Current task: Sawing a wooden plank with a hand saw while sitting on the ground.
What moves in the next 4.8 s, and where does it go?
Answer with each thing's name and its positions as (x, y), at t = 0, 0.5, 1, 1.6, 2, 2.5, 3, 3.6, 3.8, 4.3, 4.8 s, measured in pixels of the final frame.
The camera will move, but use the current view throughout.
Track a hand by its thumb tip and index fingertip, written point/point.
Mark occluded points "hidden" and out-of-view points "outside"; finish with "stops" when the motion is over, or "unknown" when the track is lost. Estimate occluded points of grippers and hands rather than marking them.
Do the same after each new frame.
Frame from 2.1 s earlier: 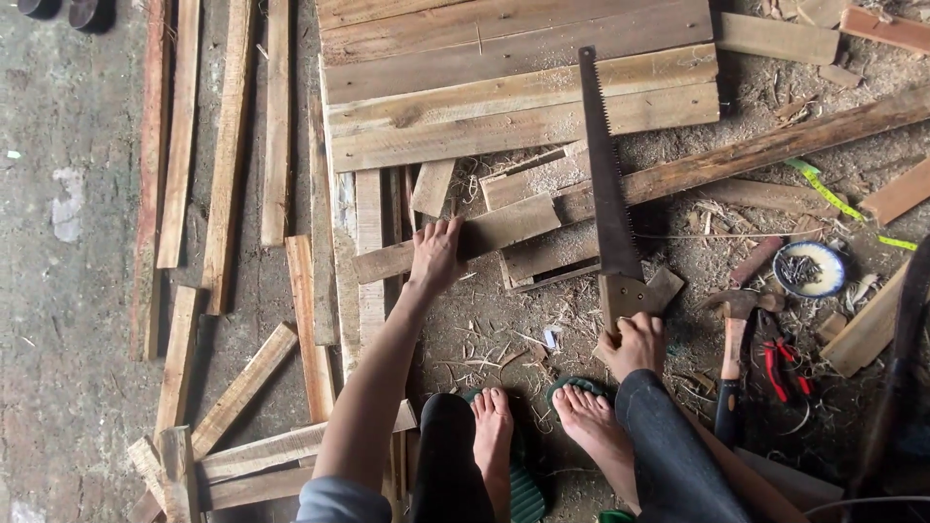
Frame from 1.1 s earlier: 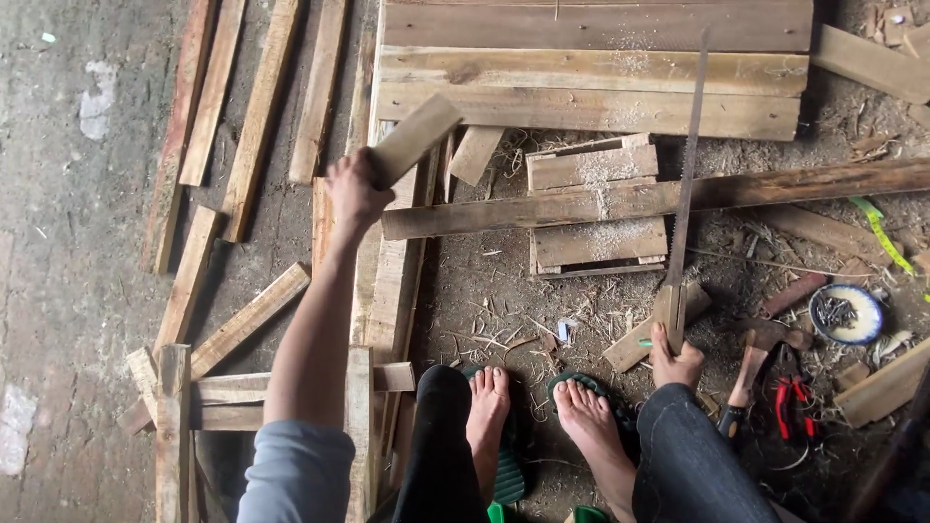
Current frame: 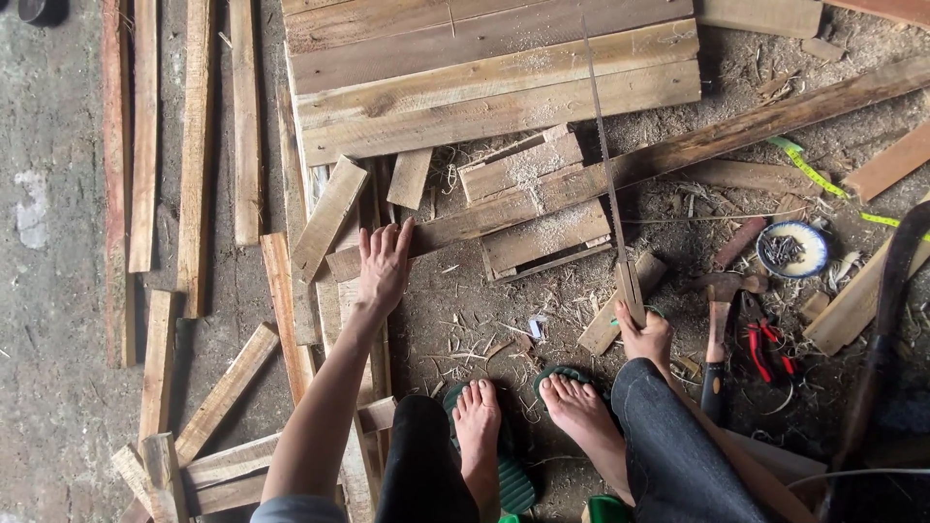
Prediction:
hand saw: (610, 186) (612, 192) (621, 211) (603, 195) (597, 199) (571, 204) (583, 209) (689, 181) (678, 182) (686, 176) (677, 174)
short wooden board: (330, 218) (330, 218) (330, 218) (330, 218) (330, 218) (330, 218) (330, 221) (329, 230) (324, 230) (331, 238) (235, 245)
left hand: (411, 260)/(411, 216) (412, 261)/(412, 215) (415, 269)/(413, 227) (407, 249)/(406, 241) (425, 270)/(415, 227) (394, 240)/(363, 195) (332, 280)/(301, 255) (332, 282)/(291, 265) (326, 290)/(293, 266) (332, 294)/(296, 269) (237, 276)/(197, 276)
right hand: (616, 306)/(623, 328) (618, 306)/(626, 326) (624, 306)/(632, 324) (604, 312)/(625, 315) (606, 316)/(631, 314) (594, 319)/(613, 311) (604, 319)/(624, 314) (678, 284)/(693, 290) (666, 295)/(682, 291) (666, 311)/(684, 283) (646, 296)/(655, 271)

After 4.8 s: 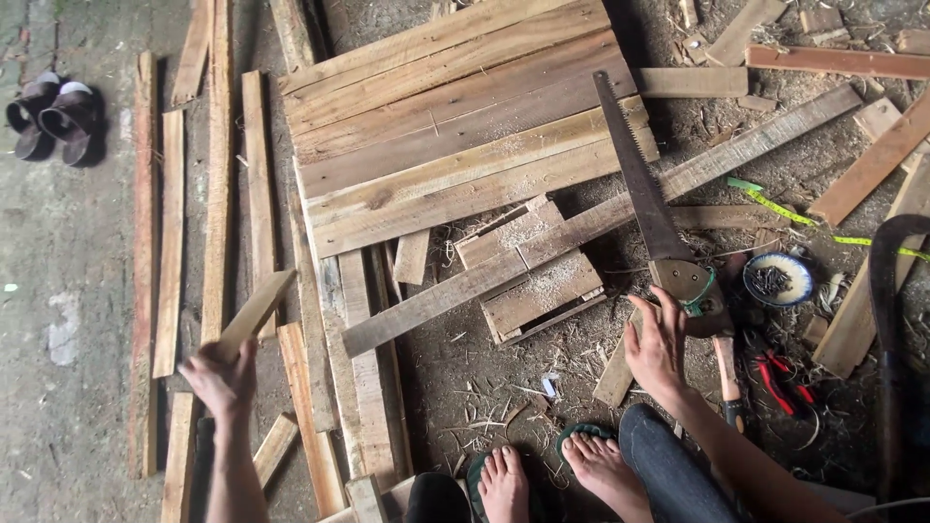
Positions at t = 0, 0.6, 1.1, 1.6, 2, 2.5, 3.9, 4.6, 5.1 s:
short wooden board: (253, 315) (450, 249) (440, 242) (437, 280) (451, 273) (451, 276) (461, 279) stops
left hand: (254, 341)/(218, 345) (431, 296)/(390, 227) (336, 252)/(336, 229) (368, 310)/(370, 303) (389, 299)/(387, 295) (403, 300)/(380, 289) (456, 306)/(443, 265) stops
right hand: (628, 323)/(630, 298) (450, 322)/(467, 236) (484, 289)/(484, 228) (533, 298)/(535, 276) (532, 303)/(533, 287) (521, 292)/(523, 252) (641, 301)/(650, 275) (646, 319)/(658, 308) (648, 312)/(658, 304)

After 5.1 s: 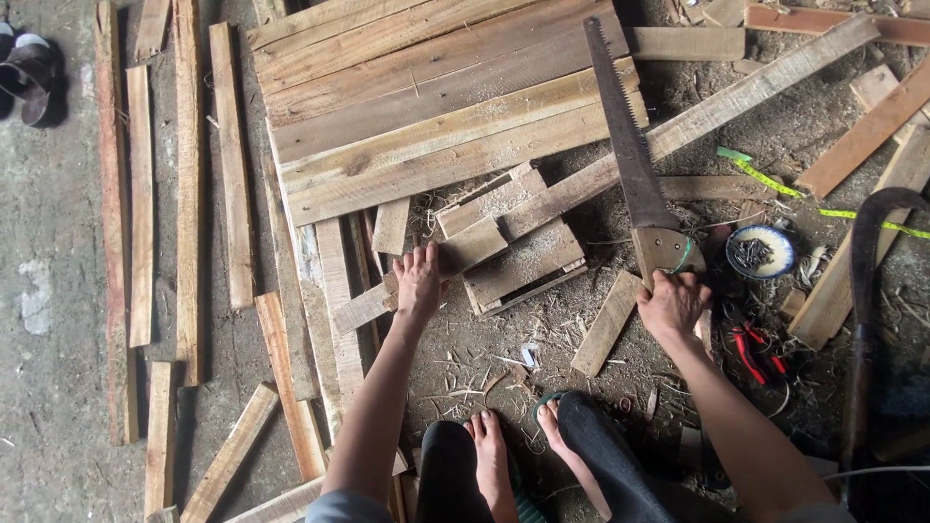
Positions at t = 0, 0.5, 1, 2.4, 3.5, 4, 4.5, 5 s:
hand saw: (639, 182) (644, 177) (523, 215) (499, 230) (502, 235) (502, 226) (518, 258) (485, 207)
left hand: (444, 287)/(431, 244) (444, 286)/(430, 243) (443, 286)/(429, 244) (443, 280)/(429, 239) (467, 249)/(465, 221) (471, 248)/(472, 228) stops
right hand: (642, 288)/(652, 279) (636, 274)/(648, 288) (573, 320)/(578, 347) (547, 319)/(554, 352) (545, 319)/(551, 353) (555, 327)/(558, 291) (573, 365)/(568, 325) (536, 304)/(528, 270)

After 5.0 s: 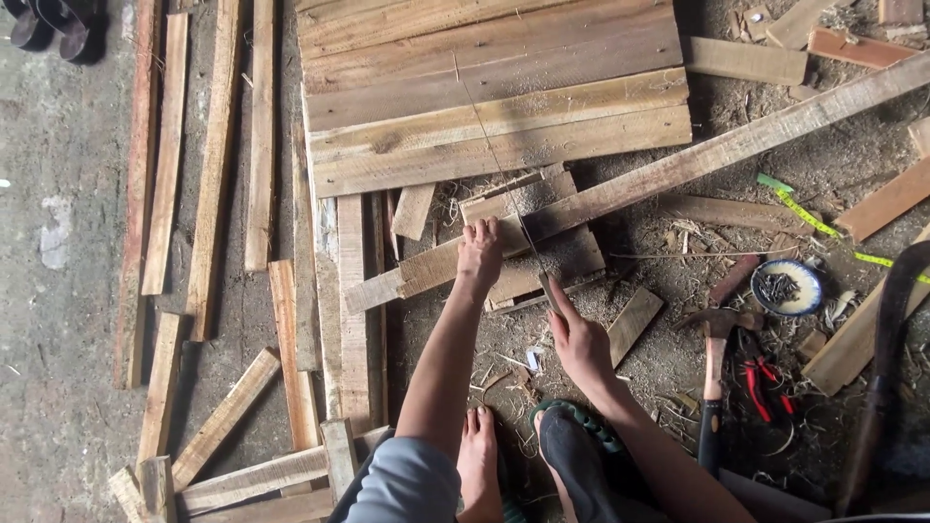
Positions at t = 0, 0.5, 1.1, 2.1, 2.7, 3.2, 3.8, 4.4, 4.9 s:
hand saw: (513, 208) (521, 223) (517, 212) (523, 234) (511, 215) (515, 216) (524, 237) (539, 267) (534, 268)
right hand: (553, 315)/(550, 280) (552, 316)/(550, 281) (543, 303)/(539, 265) (556, 336)/(559, 298) (552, 313)/(548, 280) (554, 315)/(552, 278) (561, 344)/(555, 298) (580, 388)/(577, 346) (572, 387)/(571, 343)

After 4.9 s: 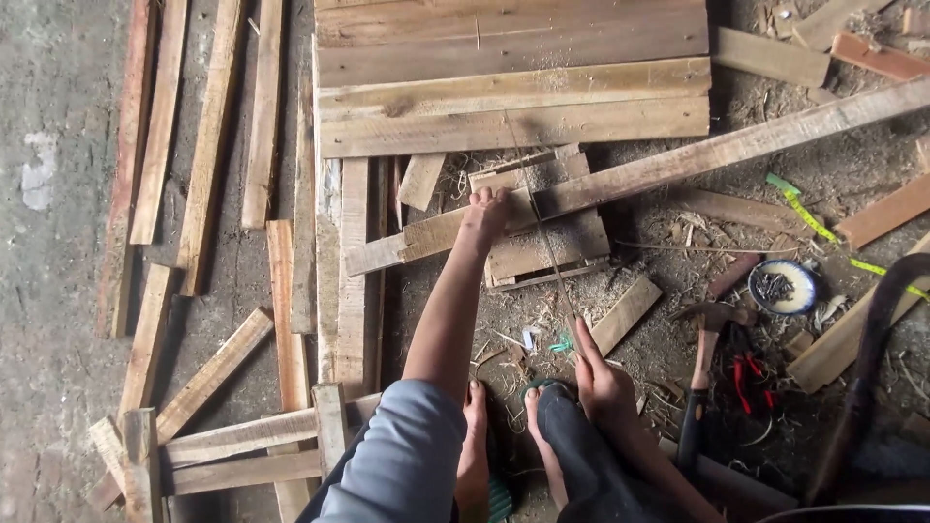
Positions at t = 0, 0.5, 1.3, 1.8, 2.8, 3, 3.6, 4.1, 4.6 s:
hand saw: (546, 244) (548, 237) (528, 196) (527, 195) (527, 190) (539, 230) (546, 242) (528, 189) (526, 188)
left hand: (506, 232)/(500, 198) (505, 231)/(503, 192) (490, 225)/(496, 196) (489, 223)/(496, 196) (491, 223)/(499, 199) (493, 228)/(497, 193) (492, 219)/(499, 186) (495, 228)/(501, 190) (497, 239)/(499, 191)
right hand: (576, 363)/(578, 320) (585, 363)/(583, 320) (555, 290)/(555, 255) (555, 290)/(554, 254) (548, 282)/(545, 247) (572, 344)/(569, 301) (577, 357)/(577, 318) (555, 287)/(553, 249) (551, 285)/(550, 247)

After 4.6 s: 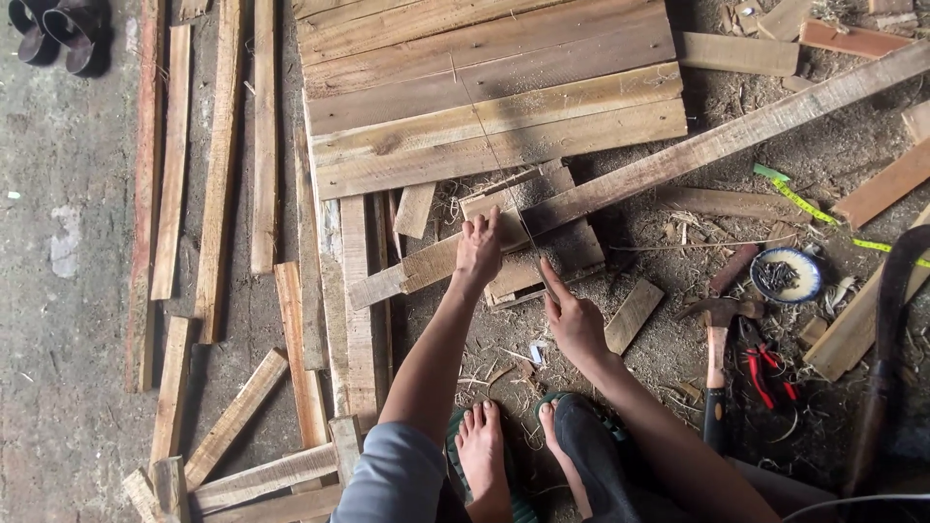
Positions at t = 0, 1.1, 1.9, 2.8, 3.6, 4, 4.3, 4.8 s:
hand saw: (513, 203) (531, 224) (544, 259) (528, 214) (536, 224) (548, 251) (525, 208) (523, 210)
short wooden board: (465, 251) (466, 238) (468, 236) (468, 231) stops
left hand: (495, 255)/(492, 209) (490, 235)/(492, 211) (489, 224)/(489, 221) (494, 204)/(488, 221) (488, 223)/(497, 225) stops
right hand: (546, 296)/(541, 258) (569, 330)/(564, 287) (591, 386)/(589, 343) (559, 316)/(560, 270) (575, 335)/(570, 290) (595, 365)/(587, 318) (571, 313)/(564, 272) (559, 307)/(554, 266)

